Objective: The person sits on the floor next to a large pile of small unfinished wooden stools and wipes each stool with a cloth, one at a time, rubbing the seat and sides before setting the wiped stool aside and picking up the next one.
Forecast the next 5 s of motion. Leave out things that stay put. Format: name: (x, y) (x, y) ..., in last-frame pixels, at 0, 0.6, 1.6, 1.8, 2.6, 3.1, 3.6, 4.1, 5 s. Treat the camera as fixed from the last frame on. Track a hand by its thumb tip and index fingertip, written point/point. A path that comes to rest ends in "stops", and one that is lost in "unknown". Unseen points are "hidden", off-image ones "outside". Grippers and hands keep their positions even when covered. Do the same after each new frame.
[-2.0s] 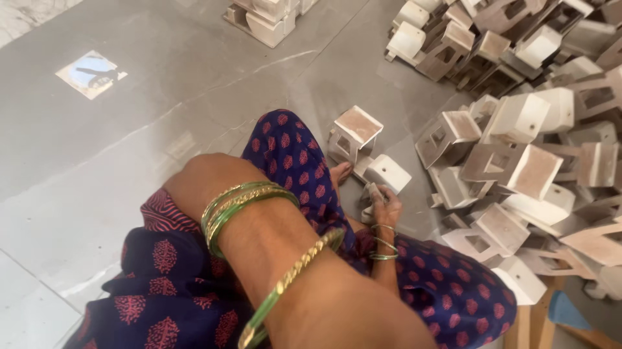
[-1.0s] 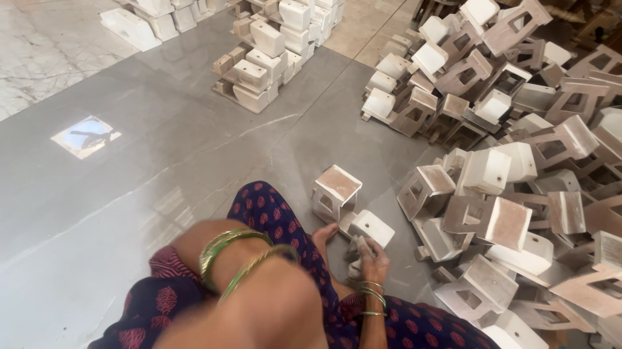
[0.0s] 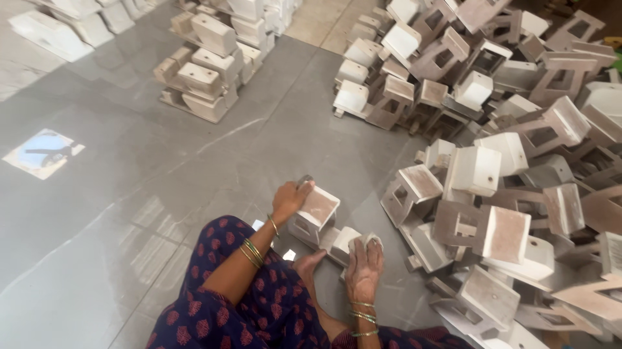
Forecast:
small wooden stool-like piece with white block: (327, 225) (340, 218) (343, 222) (339, 218) (340, 216) (337, 223) (336, 224) (323, 223) (336, 229)
grey wiping cloth: (363, 246) (371, 253) (350, 196) (367, 223) (367, 222) (362, 212) (397, 267) (365, 212) (377, 256)
left hand: (317, 182)/(302, 193) (320, 234)/(317, 211) (314, 255)/(314, 241) (310, 246)/(306, 233) (310, 248)/(313, 234) (308, 252)/(307, 240) (305, 236)/(307, 222) (298, 214)/(297, 207) outside/(207, 345)
right hand: (354, 254)/(357, 241) (373, 260)/(372, 247) (347, 215)/(349, 191) (371, 226)/(372, 207) (370, 241)/(368, 219) (363, 226)/(359, 208) (406, 259)/(410, 247) (355, 226)/(355, 211) (381, 269)/(377, 256)

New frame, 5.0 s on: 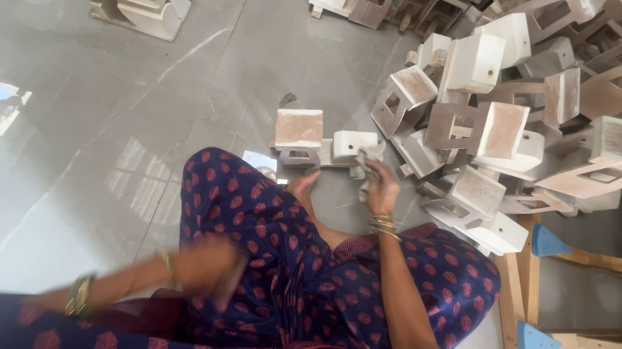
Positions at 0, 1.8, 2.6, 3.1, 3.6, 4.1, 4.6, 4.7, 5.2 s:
grey wiping cloth: (367, 165) hidden (324, 155) (376, 155) (362, 140) (350, 147) (348, 150) (348, 148) (354, 153)
right hand: (372, 176)/(368, 164) (330, 224)/(333, 223) (326, 136)/(330, 129) (383, 146)/(392, 136) (351, 153)/(348, 132) (351, 157)/(349, 144) (350, 156)/(345, 144) (348, 158)/(343, 144) (348, 166)/(342, 150)

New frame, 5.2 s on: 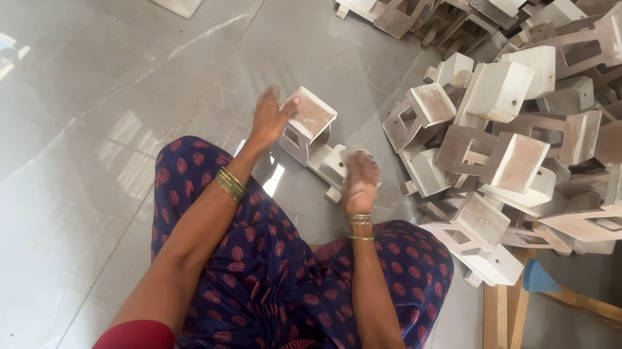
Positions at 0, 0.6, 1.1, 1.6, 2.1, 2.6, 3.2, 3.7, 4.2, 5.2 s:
small wooden stool-like piece with white block: (321, 138) (325, 152) (333, 152) (334, 156) (328, 151) (337, 155) (330, 155) (328, 150) (323, 147) (321, 160)
grey wiping cloth: (358, 162) (345, 158) (371, 162) (365, 159) (357, 154) (363, 160) (356, 146) (360, 148) (379, 184) (391, 166)
left hand: (306, 89)/(279, 78) (312, 115)/(306, 129) (322, 148)/(315, 135) (325, 165)/(313, 151) (319, 147)/(310, 139) (326, 167)/(314, 152) (315, 138)/(312, 137) (311, 129)/(308, 132) (301, 125)/(303, 126) (283, 137)/(295, 154)
right hand: (349, 174)/(345, 156) (350, 183)/(342, 162) (374, 166)/(366, 157) (372, 168)/(363, 158) (355, 179)/(346, 164) (369, 168)/(363, 158) (345, 172)/(345, 150) (364, 168)/(359, 154) (390, 176)/(404, 166) (401, 161)/(413, 154)

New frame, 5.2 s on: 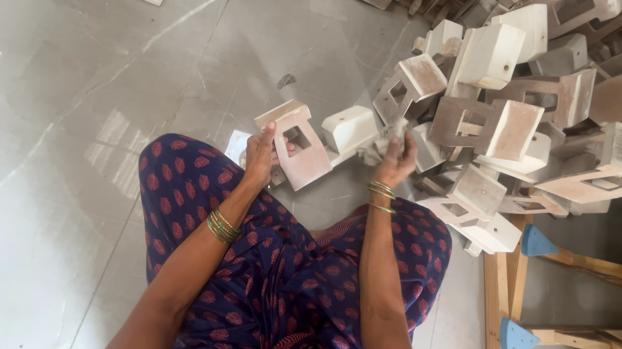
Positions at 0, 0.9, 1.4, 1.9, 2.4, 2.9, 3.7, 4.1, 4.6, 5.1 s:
small wooden stool-like piece with white block: (313, 143) (316, 143) (316, 141) (316, 137) (333, 140) (340, 136) (348, 146) (337, 145) (337, 149) (339, 121)
grey wiping cloth: (384, 143) (344, 149) (344, 154) (319, 146) (334, 130) (351, 120) (314, 126) (380, 166) (395, 170) (342, 137)
left hand: (271, 123)/(286, 140) (274, 124)/(287, 139) (277, 120)/(291, 136) (277, 118)/(294, 130) (293, 123)/(313, 140) (320, 152)/(324, 145) (305, 158)/(304, 155) (313, 140)/(306, 139) (317, 158)/(321, 141) (314, 164)/(316, 151)
right hand: (394, 138)/(405, 130) (341, 152)/(345, 142) (343, 154)/(346, 141) (321, 161)/(318, 143) (336, 138)/(341, 123) (352, 129)/(356, 113) (335, 165)/(323, 149) (403, 174)/(404, 162) (422, 171)/(422, 159) (343, 161)/(337, 148)

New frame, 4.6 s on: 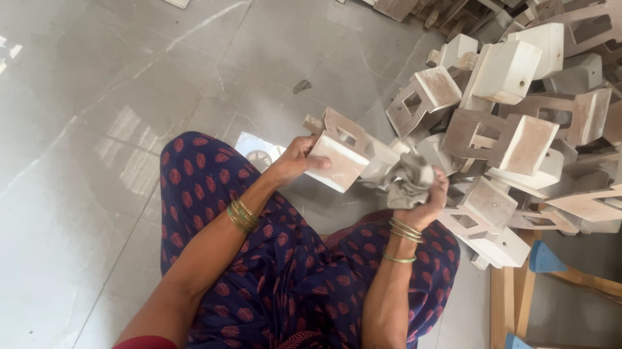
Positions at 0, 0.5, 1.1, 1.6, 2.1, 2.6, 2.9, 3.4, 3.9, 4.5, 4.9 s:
small wooden stool-like piece with white block: (350, 155) (353, 128) (348, 136) (349, 134) (352, 136) (348, 137) (346, 135) (348, 133) (347, 133) (344, 133) (333, 139)
grey wiping cloth: (406, 179) (356, 144) (364, 116) (363, 110) (397, 179) (394, 159) (378, 142) (386, 139) (396, 152) (384, 169) (377, 168)
left hand: (330, 163)/(334, 146) (326, 169)/(329, 156) (310, 173)/(322, 161) (307, 171)/(323, 158) (307, 172)/(323, 155) (305, 171)/(320, 157) (307, 170)/(321, 155) (309, 168)/(323, 156) (308, 168)/(321, 154) (304, 172)/(317, 156) (303, 191)/(301, 177)
right hand: (433, 182)/(433, 170) (355, 167)/(350, 154) (360, 130)/(359, 106) (358, 130)/(362, 103) (407, 168)/(413, 151) (396, 163)/(396, 145) (378, 155)/(384, 137) (360, 150)/(357, 135) (388, 159)/(394, 147) (387, 154)/(394, 143) (376, 155)/(383, 144)

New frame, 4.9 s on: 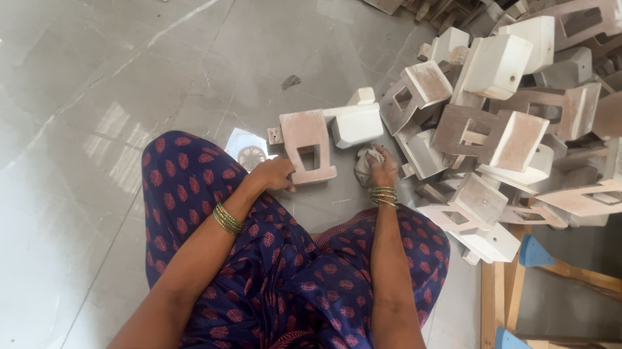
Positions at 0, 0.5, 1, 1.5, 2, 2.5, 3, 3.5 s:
grey wiping cloth: (368, 165) (366, 164) (412, 141) (342, 118) (327, 117) (355, 132) (352, 139) (330, 120)
left hand: (294, 189)/(291, 175) (306, 144)/(303, 143) (303, 153)/(305, 147) (292, 160)/(303, 146) (294, 159)/(301, 148) (300, 158)/(306, 145) stops
right hand: (367, 151)/(374, 140) (365, 156)/(371, 144) (413, 139)/(423, 124) (334, 139)/(339, 122) (318, 129)/(323, 110) (358, 132)/(357, 123) (345, 150)/(343, 138) (333, 128)/(333, 111)

